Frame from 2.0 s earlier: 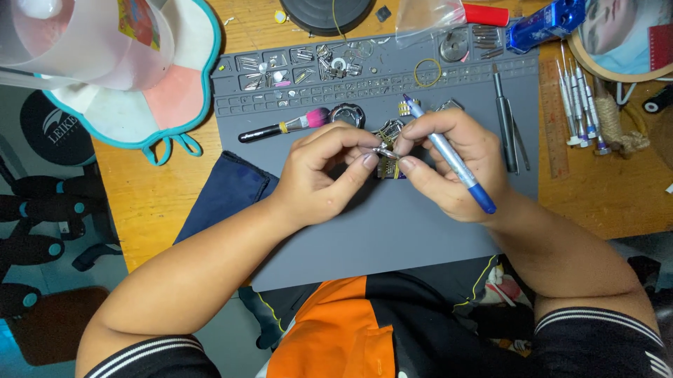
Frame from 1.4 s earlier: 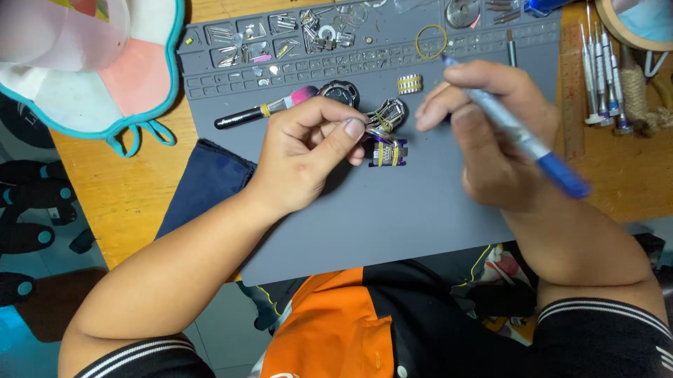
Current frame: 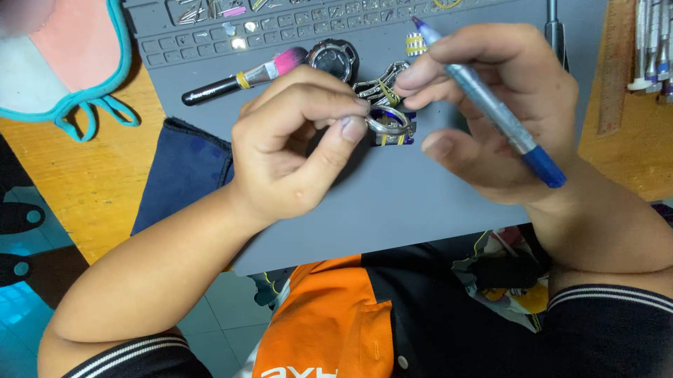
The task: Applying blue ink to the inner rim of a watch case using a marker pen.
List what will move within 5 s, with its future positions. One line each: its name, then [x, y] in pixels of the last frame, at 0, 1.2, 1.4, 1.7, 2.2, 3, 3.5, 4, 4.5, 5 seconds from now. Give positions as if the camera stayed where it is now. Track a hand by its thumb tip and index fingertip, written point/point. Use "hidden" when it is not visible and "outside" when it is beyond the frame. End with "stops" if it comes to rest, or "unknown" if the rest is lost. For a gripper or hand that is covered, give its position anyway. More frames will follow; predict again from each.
silver watch case: [387, 120] [391, 142] [390, 145] [383, 142] [378, 135] [368, 125] [369, 125] [370, 125] [375, 126] [378, 129]
blue and silver marker pen: [489, 103] [458, 140] [455, 143] [448, 144] [553, 154] [529, 165] [525, 163] [524, 163] [526, 158] [525, 157]
left hand: [356, 118]/[362, 107] [381, 187]/[386, 111] [390, 197]/[389, 112] [376, 173]/[387, 112] [370, 164]/[382, 107] [354, 147]/[379, 93] [357, 146]/[381, 95] [358, 146]/[382, 96] [360, 148]/[383, 97] [366, 153]/[385, 98]
right hand: [433, 147]/[445, 53] [395, 173]/[434, 100] [397, 175]/[433, 102] [384, 178]/[428, 106] [471, 151]/[465, 122] [431, 158]/[442, 128] [430, 154]/[440, 129] [427, 155]/[437, 128] [424, 154]/[440, 125] [423, 148]/[438, 123]

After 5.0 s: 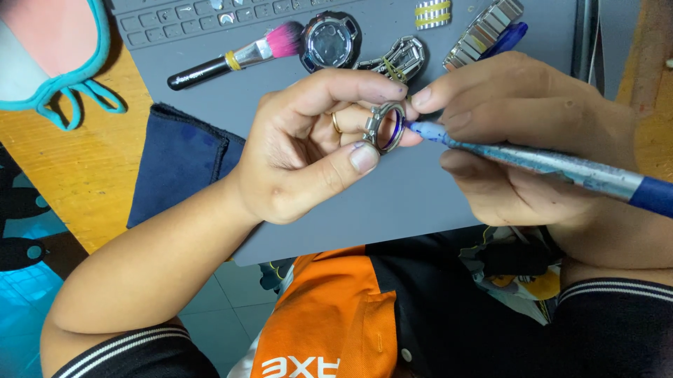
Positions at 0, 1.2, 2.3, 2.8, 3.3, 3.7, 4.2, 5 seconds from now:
blue and silver marker pen: [559, 168] [555, 168] [555, 175] [550, 174] [545, 180] [548, 178] [547, 183] [554, 196]
left hand: [370, 156]/[392, 92] [376, 155]/[397, 93] [372, 150]/[401, 96] [375, 149]/[401, 100] [377, 151]/[397, 99] [375, 150]/[398, 96] [372, 152]/[402, 104] [367, 152]/[401, 95]
right hand: [436, 152]/[455, 124] [432, 158]/[447, 122] [440, 157]/[452, 128] [438, 150]/[446, 125] [435, 153]/[446, 127] [434, 153]/[442, 125] [433, 153]/[441, 128] [445, 168]/[444, 135]

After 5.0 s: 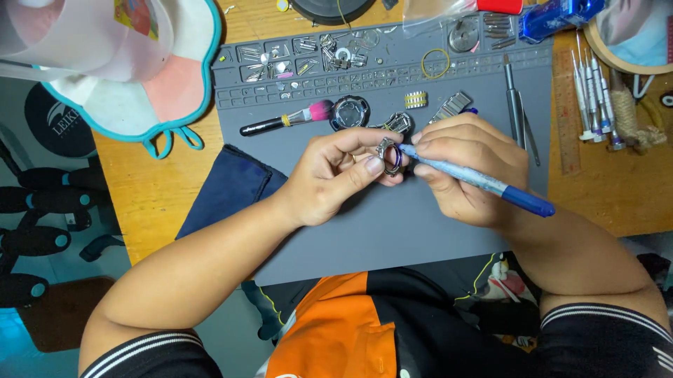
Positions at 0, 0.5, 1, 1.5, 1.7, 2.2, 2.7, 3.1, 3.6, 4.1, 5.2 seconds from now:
blue and silver marker pen: [476, 180] [468, 185] [475, 180] [476, 183] [477, 190] [478, 187] [481, 189] [490, 180] [492, 180] [490, 179] [493, 186]
right hand: [421, 166]/[420, 150] [419, 171]/[417, 153] [423, 167]/[421, 153] [423, 169]/[421, 157] [422, 174]/[420, 165] [426, 172]/[423, 161] [429, 175]/[425, 166] [431, 174]/[425, 164] [430, 180]/[420, 171] [428, 179]/[420, 171] [434, 179]/[422, 172]

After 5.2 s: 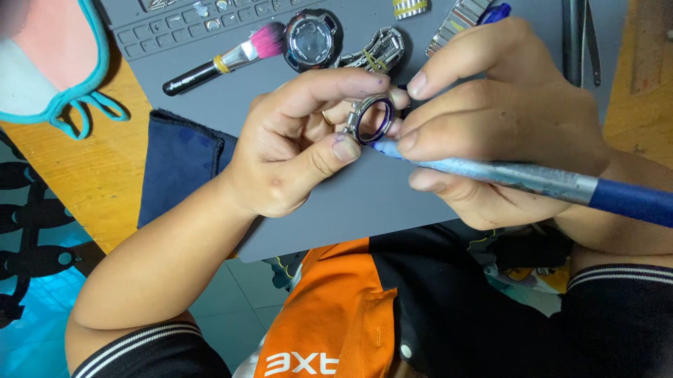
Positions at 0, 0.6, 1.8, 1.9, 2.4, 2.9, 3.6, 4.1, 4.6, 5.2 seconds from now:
blue and silver marker pen: [531, 178] [531, 168] [534, 152] [534, 152] [536, 140] [527, 159] [507, 160] [502, 158] [510, 141] [513, 150]
left hand: [353, 148]/[375, 82] [354, 149]/[366, 83] [347, 138]/[368, 75] [347, 136]/[369, 74] [347, 133]/[374, 87] [338, 132]/[378, 93] [351, 137]/[374, 95] [357, 141]/[372, 96] [363, 145]/[373, 90] [367, 147]/[373, 92]
right hand: [425, 172]/[409, 152] [425, 161]/[409, 146] [429, 132]/[425, 113] [428, 129]/[425, 108] [433, 134]/[433, 96] [422, 148]/[422, 113] [405, 139]/[408, 121] [406, 143]/[404, 127] [401, 145]/[403, 111] [407, 147]/[408, 117]

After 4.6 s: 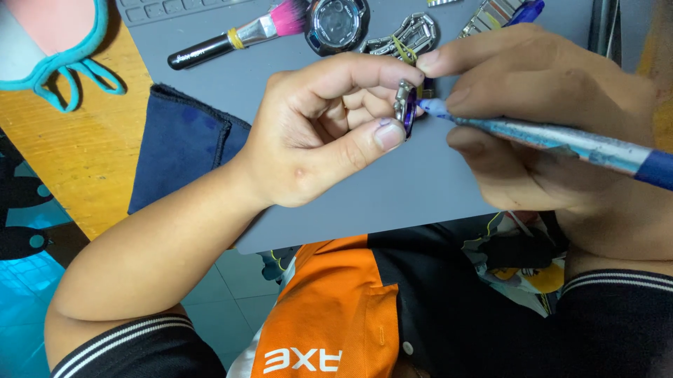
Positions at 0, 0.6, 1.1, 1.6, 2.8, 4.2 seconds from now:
blue and silver marker pen: [570, 142] [572, 151] [568, 149] [569, 153] [572, 154] [579, 155]
right hand: [444, 139]/[449, 102] [449, 141]/[454, 109] [451, 136]/[455, 106] [454, 132]/[456, 110] [456, 139]/[455, 114] [457, 145]/[462, 119]

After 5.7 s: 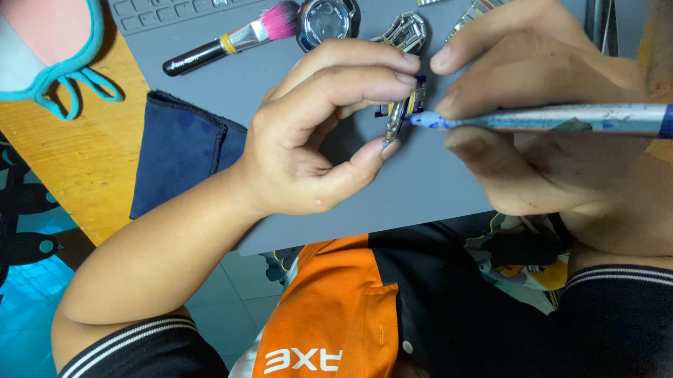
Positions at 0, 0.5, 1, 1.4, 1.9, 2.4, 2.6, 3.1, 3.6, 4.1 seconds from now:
silver watch case: [397, 117] [397, 117] [384, 100] [365, 113] [374, 117] [383, 108] [381, 118] [399, 102] [391, 103] [372, 97]
blue and silver marker pen: [573, 119] [567, 129] [582, 102] [547, 181] [536, 182] [467, 107] [461, 110] [484, 100] [465, 119] [498, 118]
left hand: [390, 139]/[404, 87] [388, 137]/[403, 84] [369, 126]/[389, 60] [330, 105]/[400, 69] [339, 106]/[412, 75] [349, 99]/[406, 63] [350, 103]/[401, 84] [371, 136]/[395, 19] [373, 131]/[403, 77] [346, 107]/[397, 87]
right hand: [451, 128]/[448, 112] [446, 138]/[444, 113] [495, 118]/[491, 87] [445, 169]/[454, 133] [432, 155]/[448, 135] [394, 159]/[423, 85] [385, 158]/[406, 82] [385, 150]/[436, 61] [381, 155]/[410, 85] [427, 140]/[464, 65]

